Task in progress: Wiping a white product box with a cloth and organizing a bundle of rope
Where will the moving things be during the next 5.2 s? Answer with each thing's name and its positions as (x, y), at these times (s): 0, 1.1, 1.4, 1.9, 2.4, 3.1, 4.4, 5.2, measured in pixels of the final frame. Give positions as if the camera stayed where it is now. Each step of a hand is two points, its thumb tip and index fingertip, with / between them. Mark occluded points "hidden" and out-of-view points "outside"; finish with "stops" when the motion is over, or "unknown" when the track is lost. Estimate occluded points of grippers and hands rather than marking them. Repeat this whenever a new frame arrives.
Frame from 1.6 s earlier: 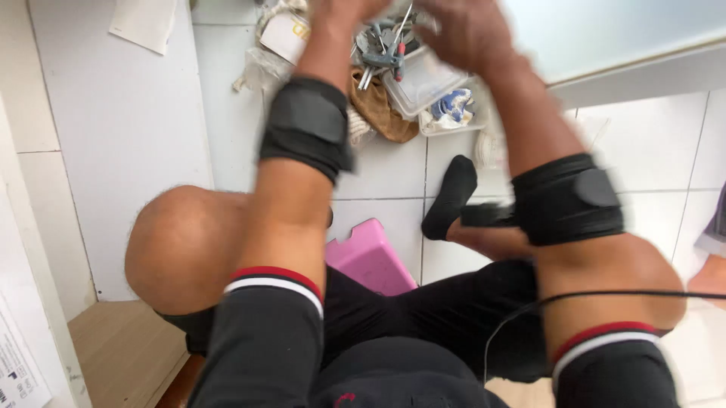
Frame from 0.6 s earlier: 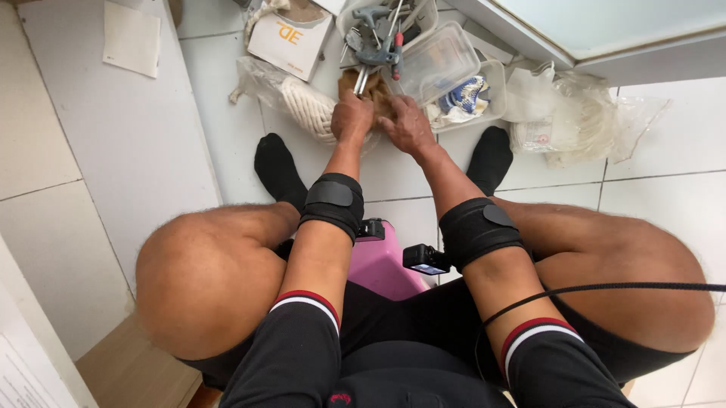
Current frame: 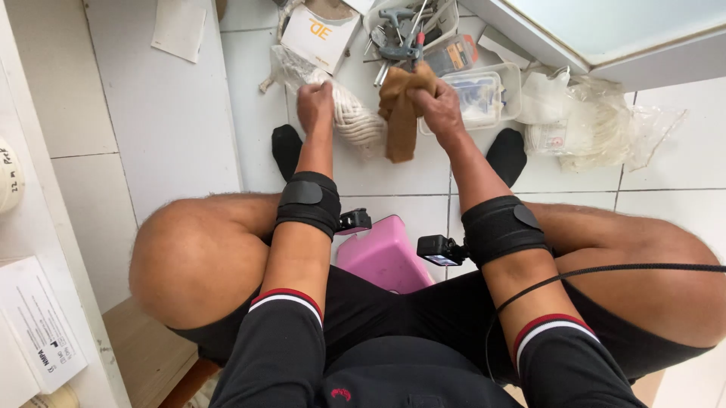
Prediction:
brown cloth: (403, 102) (382, 73) (525, 15) (541, 17) (519, 8) (480, 35) (409, 73) (475, 40)
white rope bundle in a clear plastic bag: (338, 107) (349, 35) (447, 94) (459, 87) (448, 90) (413, 90) (347, 34) (431, 91)
left hand: (334, 83)/(326, 89) (347, 53)/(342, 20) (428, 89)/(420, 43) (427, 81)/(426, 38) (442, 52)/(403, 21) (403, 38)/outside (361, 14)/outside (436, 62)/outside
right hand: (411, 94)/(408, 87) (375, 86)/(392, 36) (478, 21)/outside (502, 14)/outside (475, 23)/outside (444, 39)/(466, 19) (394, 85)/(407, 48) (437, 52)/(460, 5)

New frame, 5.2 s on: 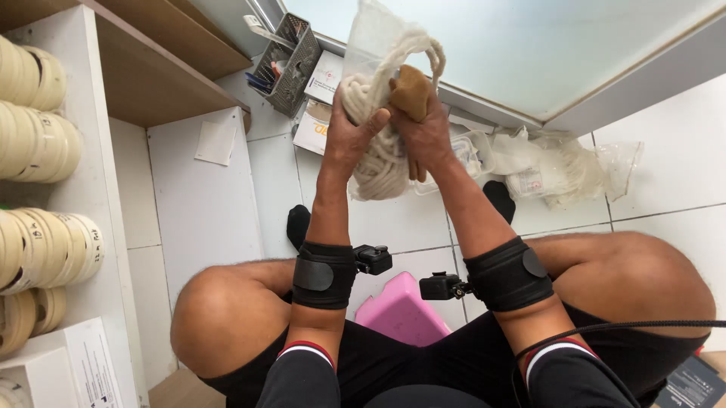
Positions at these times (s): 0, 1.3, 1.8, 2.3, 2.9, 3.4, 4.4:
brown cloth: (411, 94) (429, 85) (391, 126) (390, 101) (470, 82) (378, 118) (473, 87)
white rope bundle in a clear plastic bag: (377, 125) (371, 119) (383, 144) (373, 145) (333, 134) (353, 126) (409, 142)
left hand: (385, 112)/(361, 77) (376, 130)/(358, 87) (357, 98)/(355, 92) (359, 107)/(362, 104) (285, 103)/(298, 97) (324, 98)/(340, 97) (408, 160)/(391, 106)
right hand: (393, 109)/(402, 78) (425, 90)/(424, 66) (375, 142)/(378, 115) (379, 129)/(388, 79) (449, 75)/(458, 67) (353, 145)/(372, 87) (440, 82)/(450, 71)

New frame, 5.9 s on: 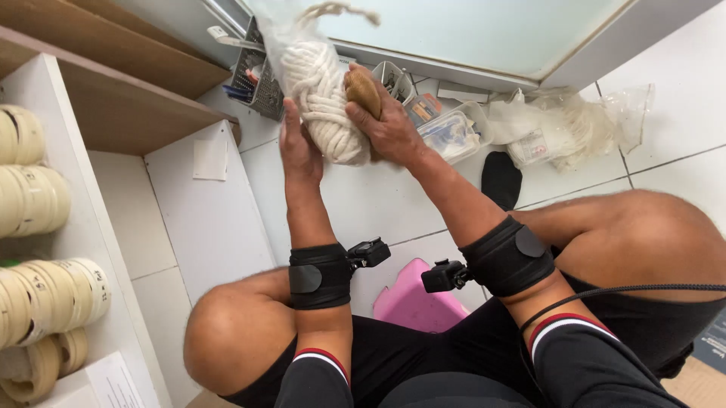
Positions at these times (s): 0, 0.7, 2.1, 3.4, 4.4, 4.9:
brown cloth: (362, 91) (348, 107) (442, 35) (400, 72) (383, 91) (394, 79)
white rope bundle in a clear plastic bag: (319, 96) (319, 91) (388, 100) (374, 129) (369, 131) (341, 108)
left hand: (285, 102)/(305, 85) (326, 104)/(324, 83) (396, 128)/(364, 76) (371, 126)/(363, 87) (354, 102)/(343, 79) (309, 95)/(318, 84)
right hand: (345, 111)/(350, 70) (341, 132)/(351, 78) (432, 55)/(434, 31) (406, 56)/(400, 31) (364, 106)/(369, 86) (383, 86)/(374, 66)

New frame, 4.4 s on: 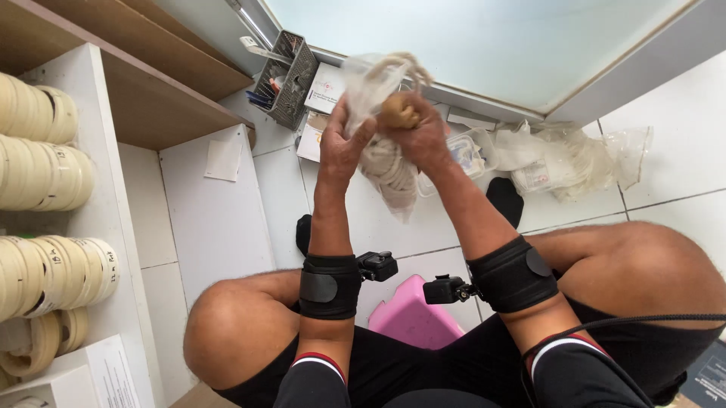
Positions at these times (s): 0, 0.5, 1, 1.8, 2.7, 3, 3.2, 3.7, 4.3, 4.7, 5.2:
brown cloth: (397, 112) (409, 102) (396, 104) (404, 143) (382, 129) (433, 146) (443, 104) (350, 135) (407, 93) (368, 109) (375, 107)
white rope bundle in a clear plastic bag: (381, 147) (356, 125) (380, 157) (368, 155) (373, 171) (408, 116) (401, 96) (295, 100) (374, 131) (334, 115) (324, 105)
left hand: (370, 119)/(361, 98) (328, 111)/(337, 102) (372, 125)/(380, 115) (340, 119)/(351, 117) (350, 116)/(329, 92) (375, 136)/(364, 98) (416, 147)/(394, 109) (313, 123)/(321, 107) (368, 131)/(366, 108) (323, 120)/(322, 98) (325, 120)/(326, 101)
right hand: (378, 125)/(385, 106) (398, 107)/(391, 89) (386, 100)/(390, 89) (391, 106)/(393, 95) (358, 143)/(356, 121) (444, 73)/(428, 68) (470, 55)/(457, 44) (319, 166)/(327, 107) (397, 100)/(403, 74) (351, 135)/(369, 99) (365, 128)/(376, 93)

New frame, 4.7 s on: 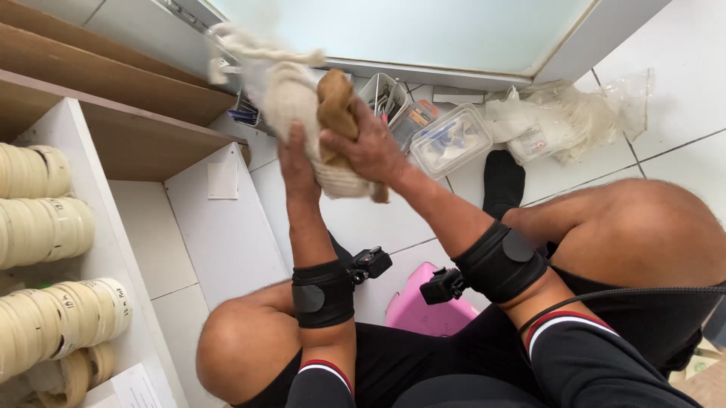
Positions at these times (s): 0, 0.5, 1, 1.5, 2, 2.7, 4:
brown cloth: (336, 108) (344, 104) (335, 138) (391, 102) (343, 150) (367, 157) (390, 95)
white rope bundle in a clear plastic bag: (304, 119) (294, 110) (273, 116) (354, 137) (240, 120) (270, 118) (344, 135)
left hand: (292, 126)/(290, 102) (295, 125)/(295, 105) (245, 129)/(265, 103) (355, 158)/(355, 115) (278, 136)/(240, 110) (307, 132)/(254, 123) (386, 154)/(355, 115)
right hand: (321, 138)/(336, 97) (335, 128)/(343, 89) (323, 157)/(323, 116) (379, 84)/(398, 50) (335, 150)/(329, 132) (368, 110)/(336, 116) (392, 94)/(393, 63)

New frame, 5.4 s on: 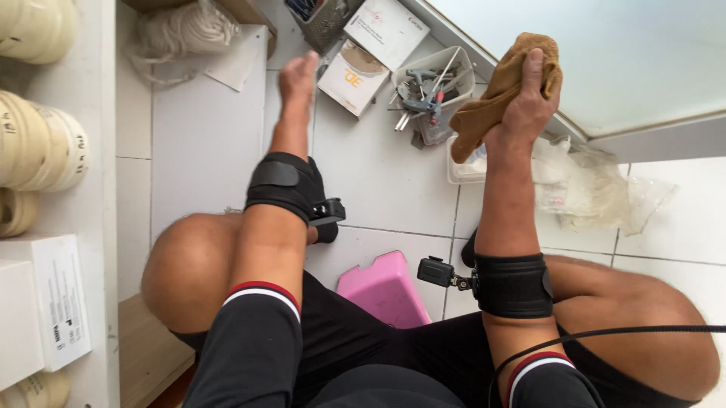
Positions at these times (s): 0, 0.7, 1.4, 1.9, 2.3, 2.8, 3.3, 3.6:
brown cloth: (501, 93) (464, 80) (467, 76) (472, 80) (467, 82) (470, 64) (453, 28) (478, 28)
white product box with orange 3D logo: (353, 78) (353, 78) (349, 94) (359, 94) (366, 87) (342, 45) outside (423, 28)
left hand: (314, 55)/(304, 65) (358, 102)/(317, 58) (369, 124)/(322, 97) (350, 105)/(339, 116) (351, 93)/(343, 103) (323, 46)/(327, 46) (405, 16)/outside (417, 52)/(404, 29)
right hand: (540, 54)/(539, 49) (493, 46)/(489, 47) (493, 41)/(489, 41) (500, 42)/(498, 41) (494, 44)/(491, 43) (519, 28)/(506, 24) (453, 33)/(485, 4) (467, 31)/(496, 11)

